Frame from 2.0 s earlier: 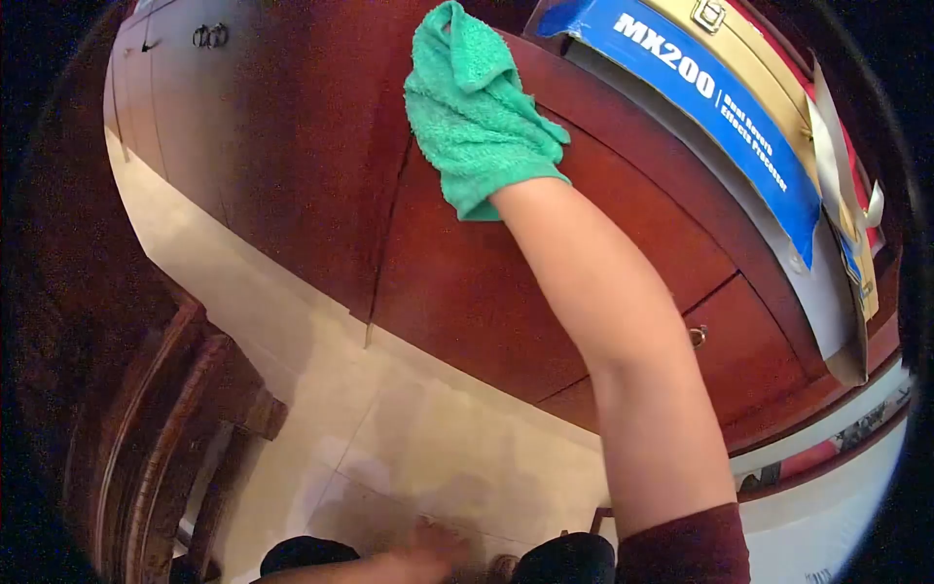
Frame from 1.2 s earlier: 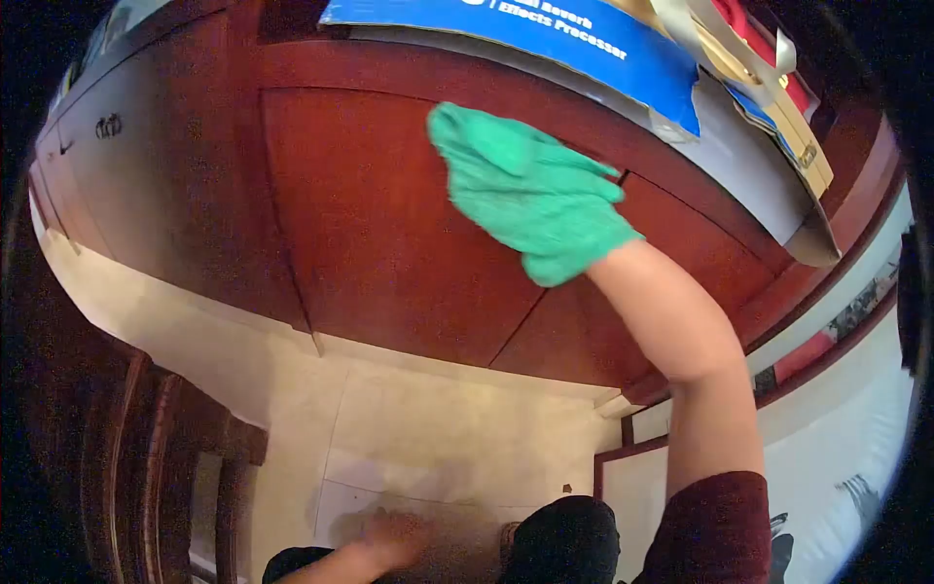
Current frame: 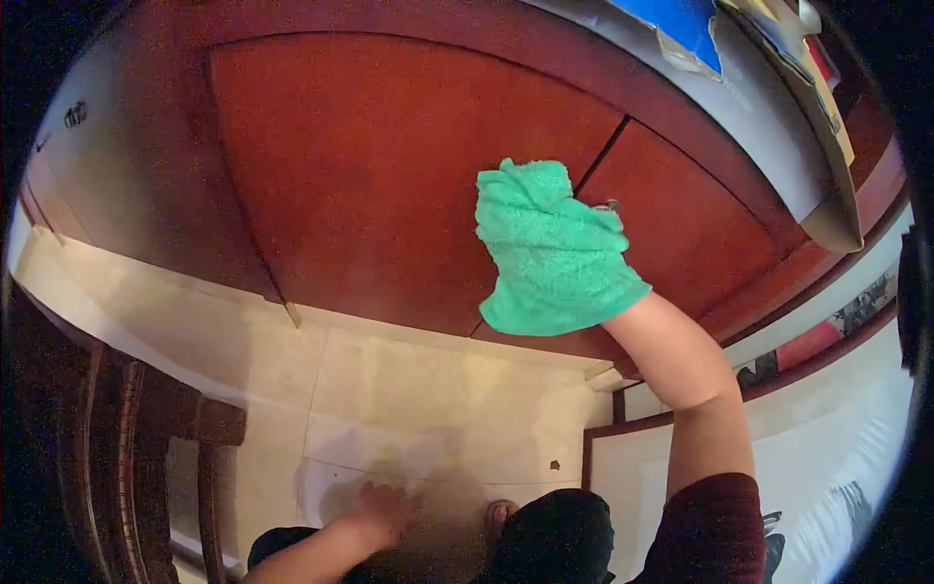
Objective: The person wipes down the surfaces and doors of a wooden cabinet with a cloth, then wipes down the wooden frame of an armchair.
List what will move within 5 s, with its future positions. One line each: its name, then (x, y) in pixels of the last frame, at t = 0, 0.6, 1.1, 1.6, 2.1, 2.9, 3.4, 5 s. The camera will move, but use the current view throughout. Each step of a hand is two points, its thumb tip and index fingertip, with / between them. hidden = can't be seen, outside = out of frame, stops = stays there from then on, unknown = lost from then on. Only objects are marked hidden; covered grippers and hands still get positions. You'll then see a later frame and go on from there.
green cleaning cloth: (552, 255) (623, 250) (626, 262) (577, 310) (582, 281) (575, 261) (542, 283) (325, 168)
left hand: (406, 521)/(413, 503) (400, 522)/(409, 500) (408, 523)/(414, 499) (410, 524)/(410, 501) (407, 523)/(409, 501) (409, 522)/(410, 499) (404, 522)/(409, 501) (396, 532)/(402, 521)
right hand: (525, 195)/(554, 209) (580, 212)/(579, 176) (598, 210)/(598, 193) (574, 264)/(581, 259) (593, 249)/(590, 261) (560, 215)/(562, 220) (548, 217)/(554, 238) (279, 129)/(277, 107)

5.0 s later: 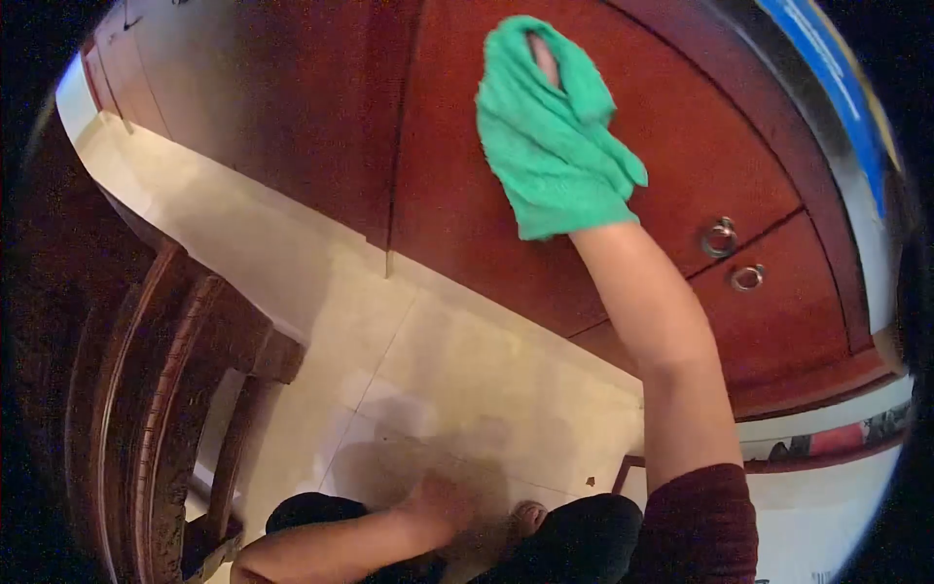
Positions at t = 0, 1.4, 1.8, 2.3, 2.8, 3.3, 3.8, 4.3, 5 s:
green cleaning cloth: (552, 134) (574, 345) (667, 319) (545, 332) (526, 144) (492, 315) (643, 383) (657, 381) (667, 389)
left hand: (462, 519)/(468, 509) (463, 538)/(469, 523) (466, 532)/(470, 521) (464, 542)/(468, 530) (446, 534)/(444, 526) (450, 527)/(462, 511) (459, 546)/(461, 521) (467, 531)/(472, 506) (463, 543)/(469, 516)
right hand: (519, 71)/(510, 48) (567, 344)/(563, 348) (635, 285)/(636, 273) (502, 319)/(499, 318) (490, 73)/(510, 64) (487, 287)/(477, 282) (647, 360)/(647, 364) (646, 363)/(643, 367) (659, 356)/(658, 358)

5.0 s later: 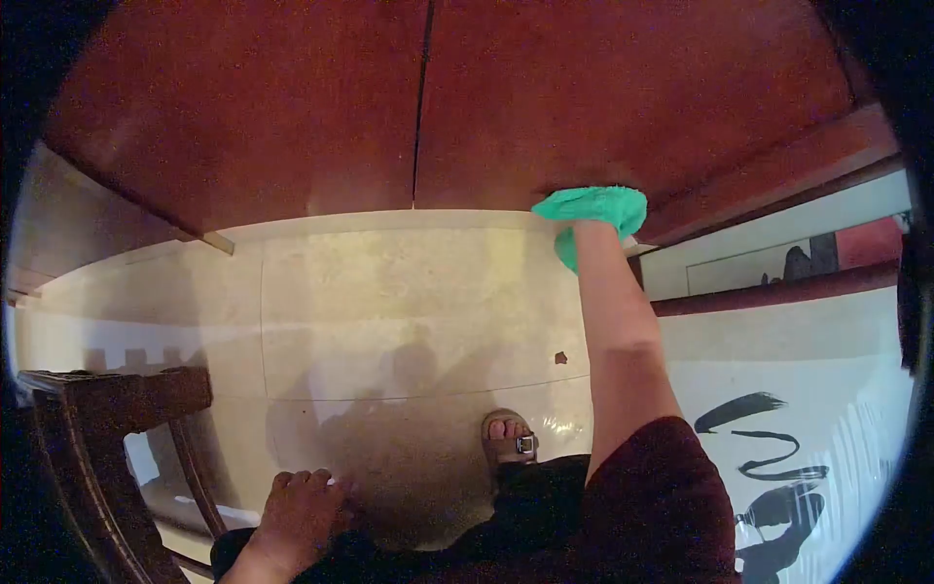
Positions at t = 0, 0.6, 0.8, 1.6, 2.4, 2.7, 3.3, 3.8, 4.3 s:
green cleaning cloth: (595, 212) (359, 196) (461, 179) (630, 86) (757, 48) (804, 125) (836, 138) (840, 114) (765, 109)
left hand: (347, 520)/(343, 486) (357, 529)/(351, 502) (348, 525)/(344, 490) (344, 501)/(350, 466) (352, 492)/(353, 460) (347, 483)/(347, 452) (354, 470)/(355, 440) (360, 467)/(358, 440) (355, 474)/(356, 443)
right hand: (560, 172)/(562, 175) (332, 220)/(344, 214) (410, 194)/(439, 187) (698, 30)/(699, 50) outside (849, 102)/(834, 100) unknown

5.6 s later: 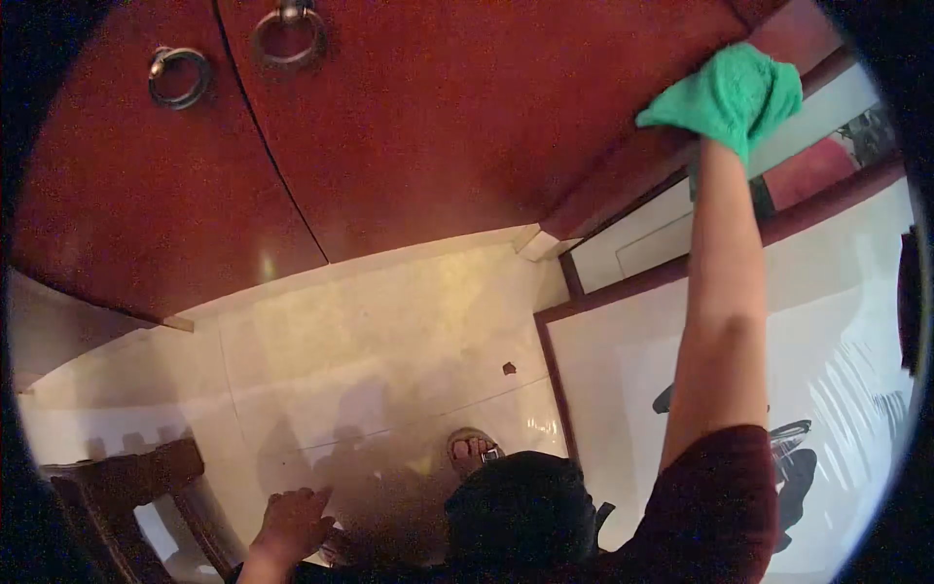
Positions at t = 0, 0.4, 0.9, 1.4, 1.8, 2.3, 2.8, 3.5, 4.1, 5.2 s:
green cleaning cloth: (730, 99) (581, 231) (529, 261) (371, 258) (178, 312) (86, 422) (113, 402) (165, 481) (171, 408) (170, 412)
left hand: (331, 523)/(325, 494) (322, 519)/(315, 492) (316, 522)/(306, 494) (316, 549)/(310, 528) (312, 580)/(313, 572) (292, 548)/(290, 532) (119, 464)/(125, 431) (168, 470)/(146, 443) (150, 443)/(162, 423) (136, 429)/(150, 423)
right hand: (713, 84)/(727, 80) (561, 225)/(570, 221) (515, 251)/(522, 245) (345, 286)/(355, 280) (173, 334)/(180, 329) (95, 439)/(94, 438) (109, 409)/(105, 401) (158, 438)/(164, 403) (171, 314)/(154, 266) (168, 389)/(165, 367)

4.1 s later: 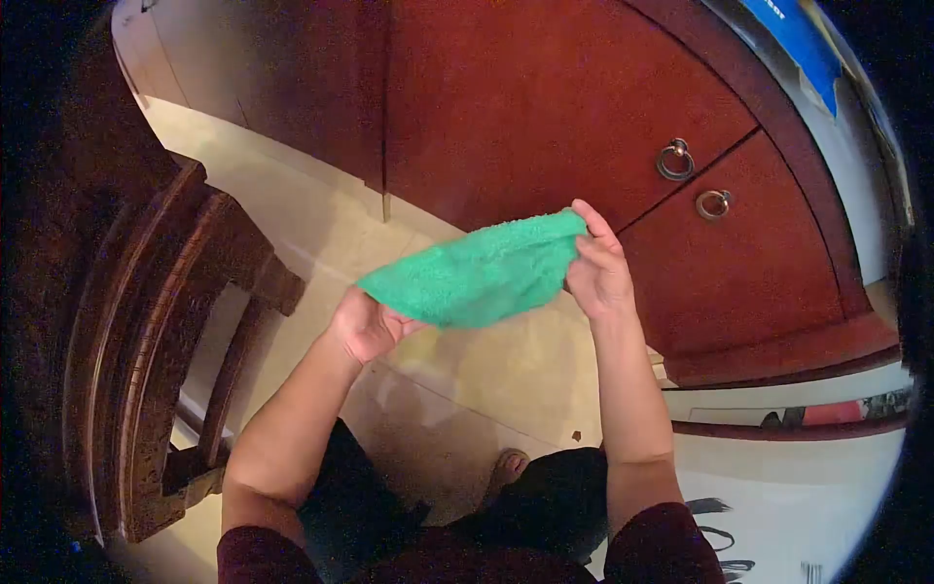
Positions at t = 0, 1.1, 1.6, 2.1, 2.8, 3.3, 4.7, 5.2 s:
green cleaning cloth: (479, 273) (442, 269) (360, 258) (376, 285) outside (369, 159) (401, 106) (477, 233)
left hand: (393, 269)/(422, 268) (377, 246)/(382, 254) (319, 243)/(349, 230) (340, 250)/(375, 230) (417, 305)/(413, 283) (388, 337)/(390, 303) (419, 369)/(424, 353) (423, 425)/(436, 394)
right hand: (577, 241)/(575, 206) (484, 260)/(479, 244) (442, 298)/(429, 292) (430, 293)/(382, 295) outside (374, 178)/(360, 164) (399, 134)/(386, 112) (473, 257)/(469, 251)

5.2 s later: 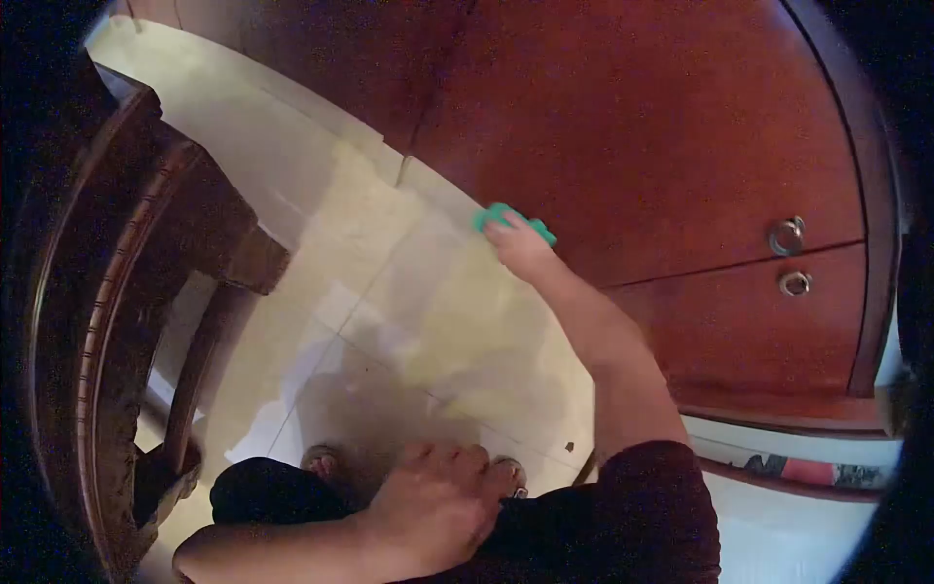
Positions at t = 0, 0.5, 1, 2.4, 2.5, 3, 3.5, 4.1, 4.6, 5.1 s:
green cleaning cloth: (511, 223) (697, 244) (648, 290) (823, 112) (780, 26) (496, 76) (570, 273) (529, 391) (149, 111) (156, 56)
left hand: (489, 516)/(503, 476) (497, 488)/(508, 464) (486, 506)/(494, 488) (457, 504)/(461, 485) (452, 504)/(457, 486) (440, 509)/(444, 484) (435, 487)/(438, 474) unknown
right hand: (502, 251)/(497, 242) (685, 266)/(683, 249) (646, 317)/(644, 309) (806, 143)/(820, 101) (778, 64)/(775, 9) (486, 108)/(470, 85) (550, 284)/(548, 277) (549, 404)/(508, 365) (121, 66)/(131, 82) (182, 45)/(164, 61)

